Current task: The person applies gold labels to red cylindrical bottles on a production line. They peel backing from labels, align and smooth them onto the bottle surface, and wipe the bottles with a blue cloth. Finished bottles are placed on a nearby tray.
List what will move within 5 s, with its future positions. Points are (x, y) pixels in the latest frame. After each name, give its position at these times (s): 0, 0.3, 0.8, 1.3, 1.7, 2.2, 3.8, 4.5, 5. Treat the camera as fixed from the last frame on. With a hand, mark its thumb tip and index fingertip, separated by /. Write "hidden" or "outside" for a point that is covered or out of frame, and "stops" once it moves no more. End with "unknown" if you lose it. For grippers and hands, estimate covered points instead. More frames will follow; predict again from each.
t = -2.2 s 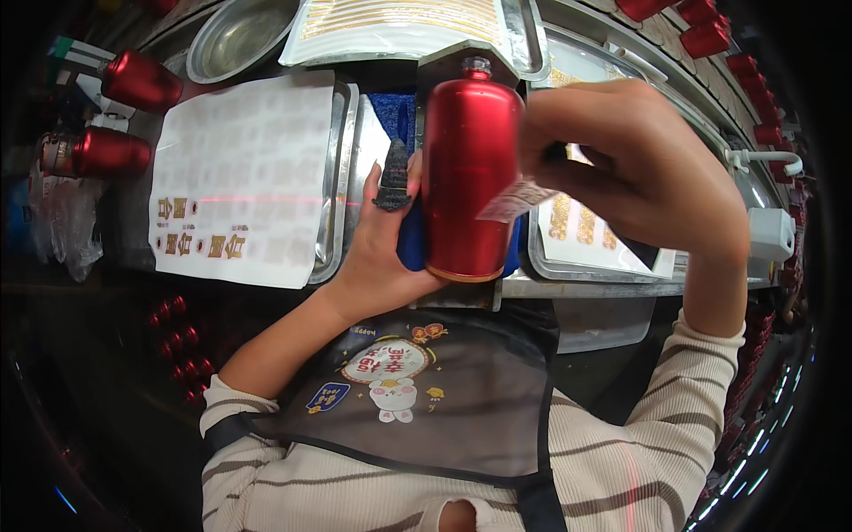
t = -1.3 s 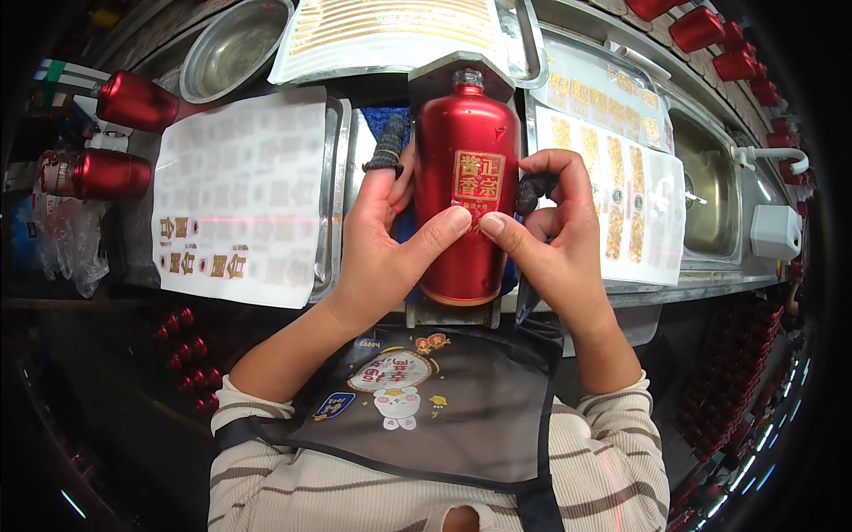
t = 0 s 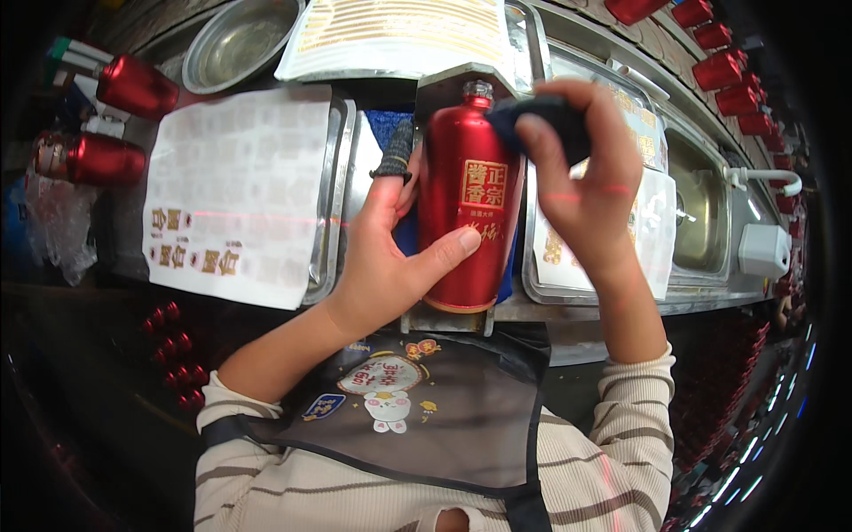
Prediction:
red bottle: (470, 202) (464, 203) (471, 202) (474, 200) (490, 197) (500, 208) (475, 186) (464, 193) (465, 199)
dark blue wiping scraper: (535, 126) (484, 185) (504, 243) (563, 249) (547, 255) (569, 261) (525, 271) (503, 277) (509, 276)
gold square-seal label: (483, 198) (475, 225) (484, 200) (432, 185) hidden hidden hidden hidden hidden
gold 國台 character label: (170, 219) (170, 219) (170, 219) (170, 219) (170, 219) (170, 219) (288, 205) (469, 185) (470, 188)
left hand: (473, 236)/(433, 154) (412, 206)/(430, 152) (457, 332)/(411, 173) (450, 297)/(425, 189) (476, 295)/(469, 216) (208, 201)/(197, 197) (261, 197)/(244, 140) (469, 136)/(467, 94) (448, 120)/(440, 85)
right hand: (531, 132)/(536, 107) (469, 221)/(448, 205) (497, 249)/(499, 226) (555, 204)/(554, 207) (530, 230)/(543, 198) (562, 225)/(570, 191) (491, 277)/(530, 197) (488, 220)/(520, 157) (485, 222)/(523, 157)

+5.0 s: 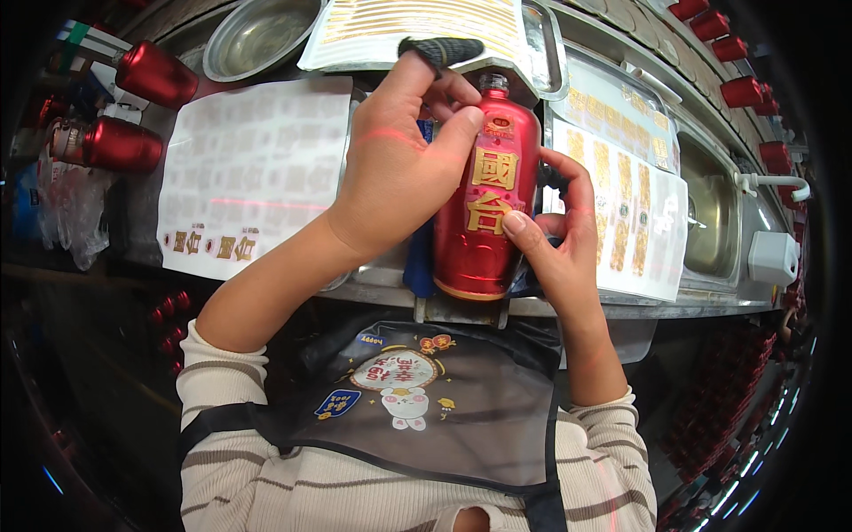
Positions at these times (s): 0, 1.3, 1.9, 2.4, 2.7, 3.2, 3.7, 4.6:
dark blue wiping scraper: (527, 270) (535, 256) (544, 253) (537, 224) (530, 222) (531, 223) (539, 218) (542, 213)
left hand: (472, 112)/(465, 78) (500, 222)/(471, 157) (495, 175)/(466, 131) (498, 151)/(469, 119) (498, 151)/(471, 119) (502, 164)/(469, 130) (498, 116)/(467, 106) (507, 111)/(469, 110)
right hand: (506, 214)/(542, 153) (500, 209)/(513, 124) (532, 181)/(548, 129) (515, 146)/(531, 119) (507, 140)/(524, 120) (505, 145)/(523, 121) (513, 139)/(525, 114) (519, 128)/(523, 115)

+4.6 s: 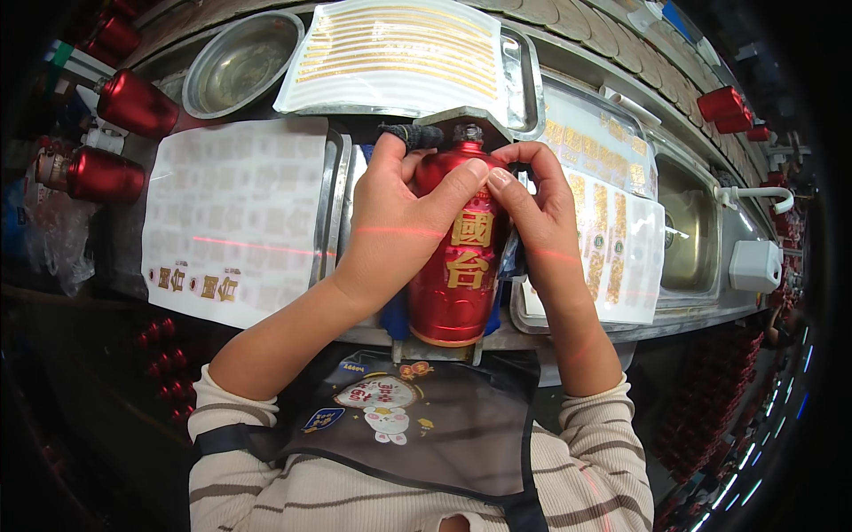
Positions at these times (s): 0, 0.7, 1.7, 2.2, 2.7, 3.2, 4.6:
dark blue wiping scraper: (513, 257) (511, 312) (503, 308) (502, 296) (502, 285) (542, 242) (494, 222)
gold 國台 character label: (471, 233) (474, 227) (472, 227) (472, 227) (473, 230) (472, 226) (438, 221)
left hand: (480, 163)/(444, 155) (469, 269)/(432, 212) (465, 269)/(433, 217) (464, 228)/(433, 164) (483, 206)/(449, 175) (468, 258)/(426, 194) (431, 182)/(434, 154)
right hand: (491, 175)/(497, 158) (496, 244)/(514, 189) (481, 256)/(512, 190) (486, 224)/(510, 182) (494, 206)/(512, 180) (554, 207)/(544, 192) (491, 222)/(514, 193)

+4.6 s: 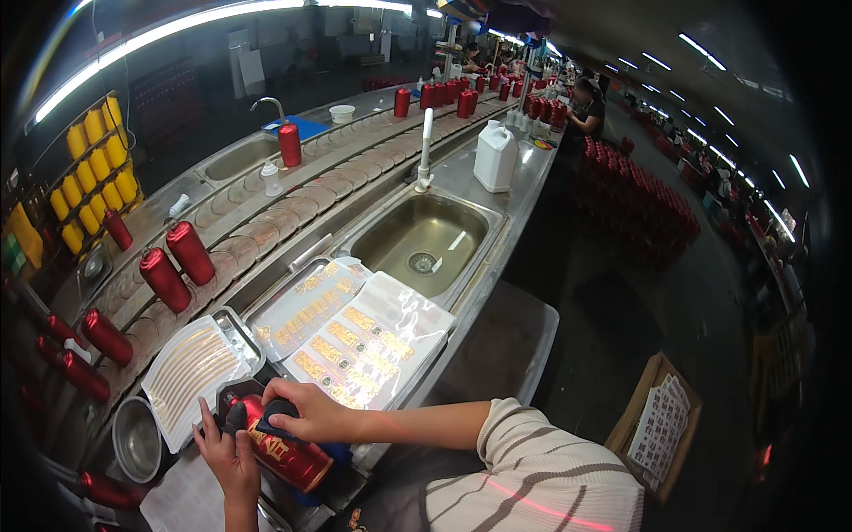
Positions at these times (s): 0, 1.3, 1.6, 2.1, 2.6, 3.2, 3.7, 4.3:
dark blue wiping scraper: (276, 420) (227, 395) (300, 470) (323, 420) (322, 408) (328, 454) (325, 453) (291, 400)
left hand: (242, 432)/(238, 419) (291, 486)/(273, 459) (262, 471)/(247, 450) (280, 452)/(253, 437) (297, 458)/(286, 448) (283, 468)/(272, 453) (265, 450)/(256, 453) (298, 461)/(288, 450)
right hand: (273, 421)/(268, 401) (243, 425)/(242, 419) (315, 471)/(292, 471) (310, 417)/(315, 404) (316, 399)/(312, 391) (285, 434)/(291, 411) (284, 436)/(291, 412) (282, 395)/(272, 369)

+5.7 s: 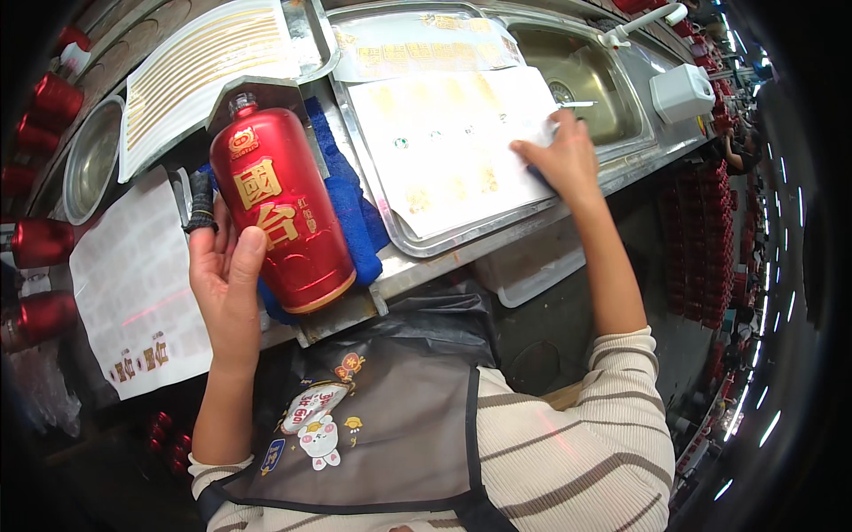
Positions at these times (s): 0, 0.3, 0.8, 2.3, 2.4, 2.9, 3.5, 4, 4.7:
dark blue wiping scraper: (537, 169) (587, 161) (579, 198) (432, 286) (433, 283) (430, 276) (384, 294) (397, 283) (381, 296)
gold 國台 character label: (261, 188) (280, 175) stops
gold band label with green emblem: (537, 122) (550, 121) (503, 150) (310, 262) (316, 255) stops
left hand: (252, 226)/(226, 184) (224, 234)/(210, 199) (321, 221)/(325, 157) (245, 285)/(233, 256) (250, 271)/(237, 253) (253, 266)/(243, 245) (298, 271)/(253, 200) (314, 259)/(269, 213) (283, 260)/(256, 203)
right hand: (526, 141)/(562, 124) (559, 126)/(562, 131) (516, 152)/(533, 144) (375, 247)/(386, 241) (372, 238)/(380, 233) (370, 230)/(377, 229) (328, 263)/(350, 187) (334, 233)/(346, 178) (321, 240)/(342, 189)

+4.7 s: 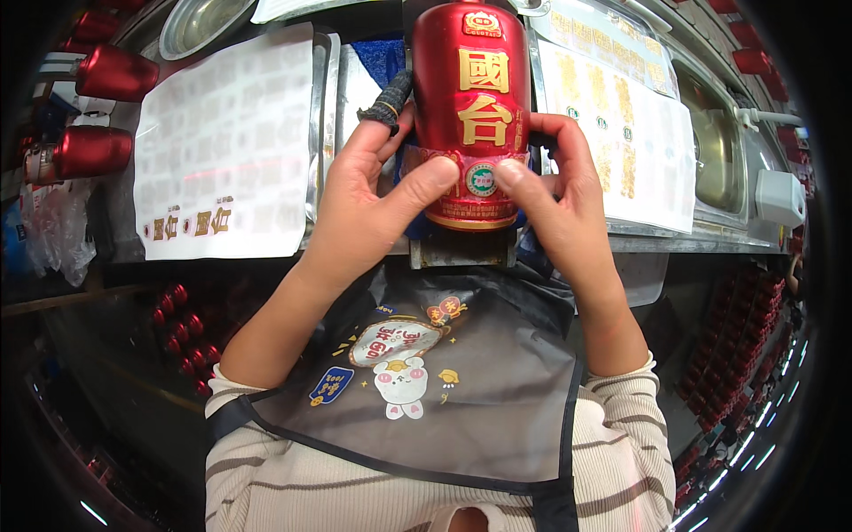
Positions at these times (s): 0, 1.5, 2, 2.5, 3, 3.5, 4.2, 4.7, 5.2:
dark blue wiping scraper: (527, 246) (589, 200) (515, 215) (556, 226) (548, 288) (558, 198) (465, 216) (536, 80) (503, 251)
gold band label with green emblem: (479, 180) (484, 176) (456, 172) (474, 176) (489, 172) (487, 176) (493, 168) (493, 168) (509, 174)
left hand: (455, 165)/(427, 97) (452, 199)/(417, 113) (450, 201)/(418, 112) (469, 238)/(431, 113) (481, 219)/(450, 117) (476, 164)/(445, 101) (443, 141)/(447, 121) (397, 183)/(396, 123) (490, 231)/(500, 135)
right hand: (500, 163)/(521, 126) (600, 171)/(589, 156) (530, 190)/(546, 165) (557, 210)/(564, 160) (552, 274)/(529, 235) (551, 201)/(585, 169) (466, 233)/(437, 205) (534, 93)/(542, 61) (549, 215)/(545, 195)

